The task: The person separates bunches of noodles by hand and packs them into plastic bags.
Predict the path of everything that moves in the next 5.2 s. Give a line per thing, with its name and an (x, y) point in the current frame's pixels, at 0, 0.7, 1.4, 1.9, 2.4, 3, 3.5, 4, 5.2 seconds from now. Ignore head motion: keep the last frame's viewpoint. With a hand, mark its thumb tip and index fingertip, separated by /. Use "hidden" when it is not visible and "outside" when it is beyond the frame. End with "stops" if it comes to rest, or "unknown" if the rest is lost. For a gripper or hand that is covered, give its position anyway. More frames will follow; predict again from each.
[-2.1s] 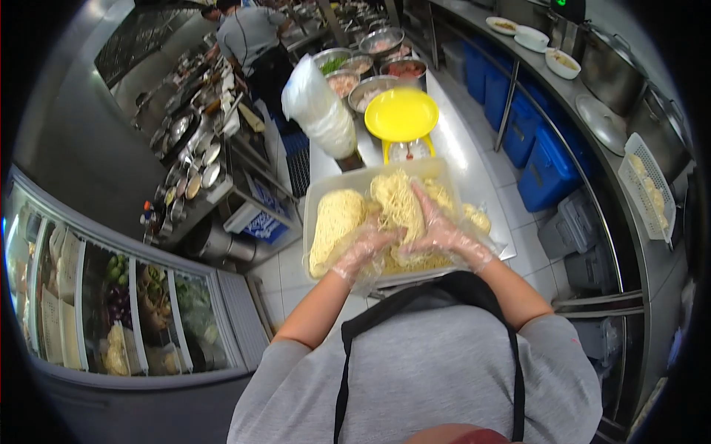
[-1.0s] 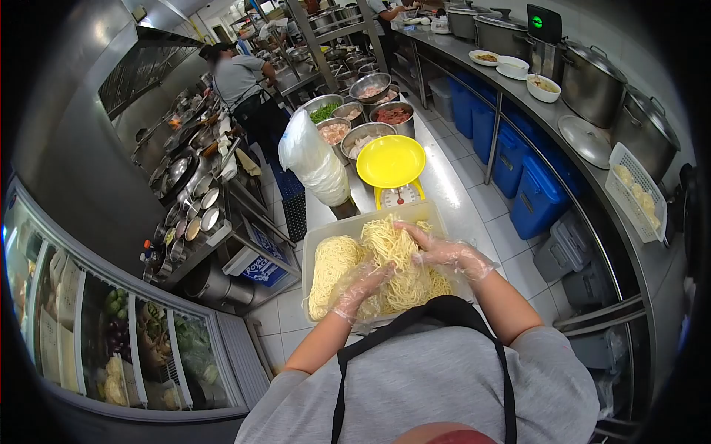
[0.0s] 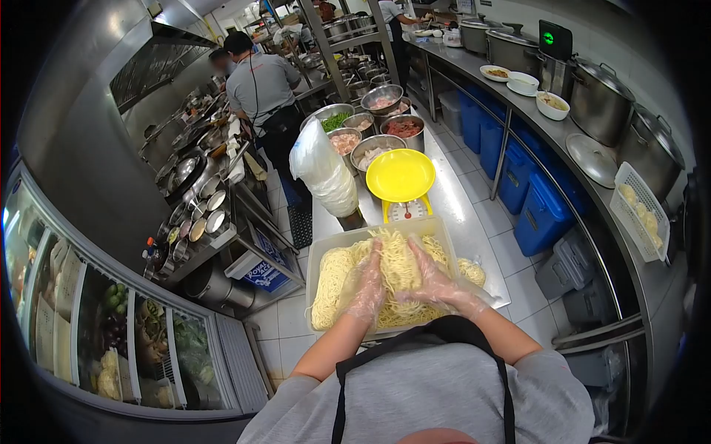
left hand: (378, 239)/(393, 240) (396, 249)/(398, 246) (395, 279)/(399, 268) (373, 254)/(381, 248) (368, 262)/(375, 252) (389, 271)/(376, 253) (399, 273)/(385, 247) (395, 287)/(384, 239) (394, 286)/(372, 246)
right hand: (398, 301)/(410, 242) (403, 270)/(415, 233) (407, 289)/(403, 248) (403, 268)/(406, 246) (407, 269)/(411, 236) (396, 275)/(396, 244) (390, 277)/(383, 238) (410, 277)/(405, 240) (407, 260)/(406, 236)

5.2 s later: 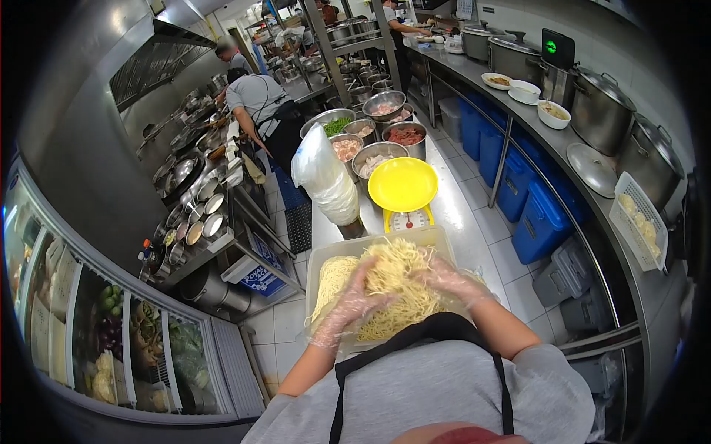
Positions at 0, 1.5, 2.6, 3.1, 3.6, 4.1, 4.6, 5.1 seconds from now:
left hand: (397, 298)/(375, 257) (398, 288)/(387, 269) (411, 306)/(386, 262) (401, 296)/(381, 273) (389, 284)/(379, 271) (393, 291)/(377, 261) (392, 320)/(376, 277) (387, 285)/(374, 256)
right hand: (410, 272)/(409, 247) (398, 280)/(407, 244) (410, 291)/(418, 244) (417, 284)/(415, 251) (419, 259)/(421, 249) (417, 274)/(411, 248) (433, 303)/(419, 263) (412, 284)/(410, 254)

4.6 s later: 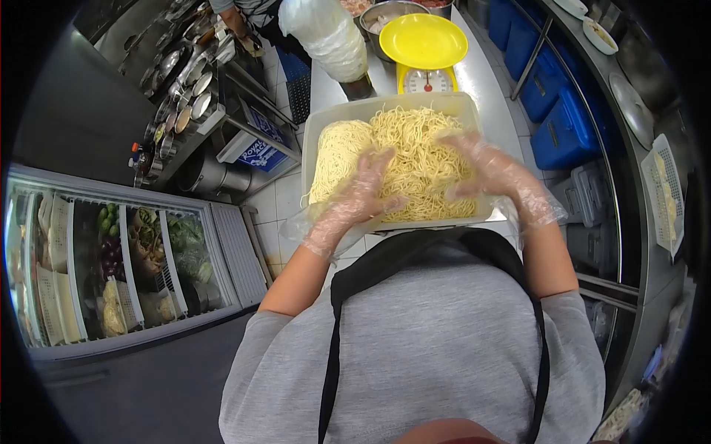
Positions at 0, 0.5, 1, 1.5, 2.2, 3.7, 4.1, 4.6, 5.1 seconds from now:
bunch of yellow noodles: (417, 155) (412, 129) (403, 143) (424, 147) (430, 156) (413, 159) (413, 150) (416, 142) (417, 135)
left hand: (402, 197)/(385, 143) (400, 152)/(384, 115) (398, 200)/(394, 145) (404, 199)/(396, 151) (404, 184)/(398, 149) (402, 195)/(399, 165) (406, 164)/(391, 114) (419, 142)/(411, 114) (407, 129)/(401, 110)
right hand: (454, 184)/(442, 131) (432, 154)/(431, 117) (412, 161)/(399, 128) (442, 165)/(449, 138) (408, 195)/(395, 163) (432, 171)/(418, 134) (434, 167)/(436, 111) (425, 154)/(422, 113) (415, 144)/(417, 118)

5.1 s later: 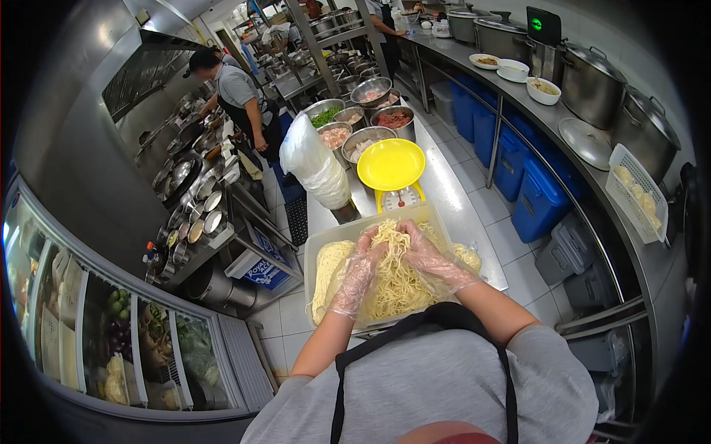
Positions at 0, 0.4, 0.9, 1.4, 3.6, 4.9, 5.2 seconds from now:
bunch of yellow noodles: (391, 246) (390, 253) (400, 265) (382, 273) stops
clear plastic bag: hidden hidden hidden hidden (294, 123) (305, 127) (336, 187)
left hand: (382, 243)/(377, 228) (382, 244)/(371, 236) (396, 285)/(391, 243) (339, 208)/(349, 178) (293, 135)/(299, 133) (218, 94)/(226, 98) (274, 143)/(261, 144)
right hand: (389, 253)/(389, 233) (402, 254)/(392, 227) (412, 267)/(397, 245) (416, 277)/(397, 246) (418, 274)/(397, 247) (362, 202)/(390, 129) (379, 168)/(382, 160)

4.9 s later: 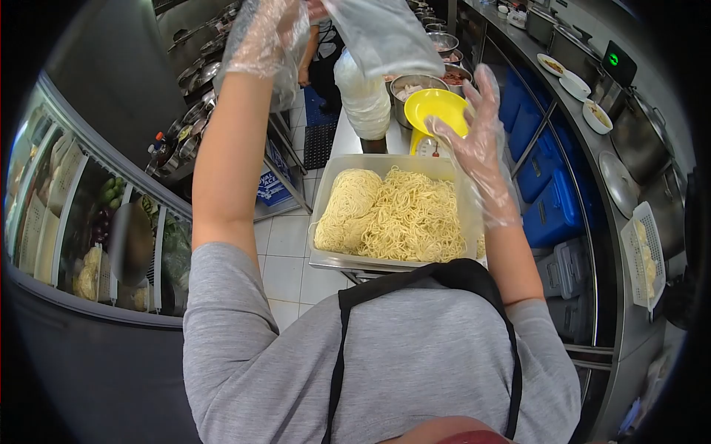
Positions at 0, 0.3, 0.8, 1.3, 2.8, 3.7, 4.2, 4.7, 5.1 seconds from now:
bunch of yellow noodles: (413, 213) (413, 213) (413, 213) (413, 213) (413, 213) (414, 177) (403, 195) (406, 191) (407, 211)
clear plastic bag: (383, 39) (402, 104) (420, 135) (358, 170) (351, 175) (352, 176) (344, 170) (377, 188) (380, 185)
left hand: outside (356, 35)/(339, 33) (382, 148)/(399, 142) (332, 194)/(337, 169) (341, 207)/(337, 186) (342, 205)/(340, 184) (325, 197)/(320, 169) (396, 223)/(405, 194) (395, 225)/(402, 190)
right hand: (423, 129)/(474, 72) (447, 104)/(452, 98) (450, 137)/(456, 123) (443, 240)/(436, 216) (419, 221)/(407, 192) (416, 173)/(412, 135) (402, 199)/(399, 168) (408, 207)/(416, 162) (404, 229)/(393, 199)

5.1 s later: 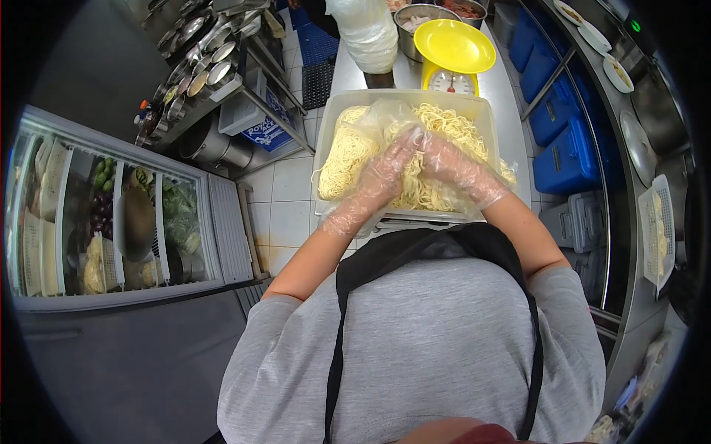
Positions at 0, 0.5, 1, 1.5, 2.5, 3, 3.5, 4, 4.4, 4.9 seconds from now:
bunch of yellow noodles: (422, 153) (428, 122) (416, 143) (411, 126) (387, 41) (417, 130) (418, 126) (414, 131) (452, 40) (474, 39)
clear plastic bag: (391, 124) (412, 103) (408, 131) (398, 118) (384, 46) (413, 133) (416, 124) (416, 117) (456, 34) (476, 33)
left hand: (410, 170)/(416, 130) (406, 150)/(411, 146) (399, 128)/(408, 118) (398, 102)/(374, 61) (359, 13)/outside (399, 112)/(404, 89) (393, 118)/(405, 90) (383, 105)/(397, 78) outside outside
right hand: (419, 174)/(405, 140) (438, 108)/(423, 104) (423, 142)/(425, 122) (430, 139)/(428, 109) (431, 150)/(445, 96) (459, 125)/(445, 102) (415, 57)/(411, 41) (459, 72)/(446, 47) (441, 181)/(436, 143) (444, 178)/(441, 140)

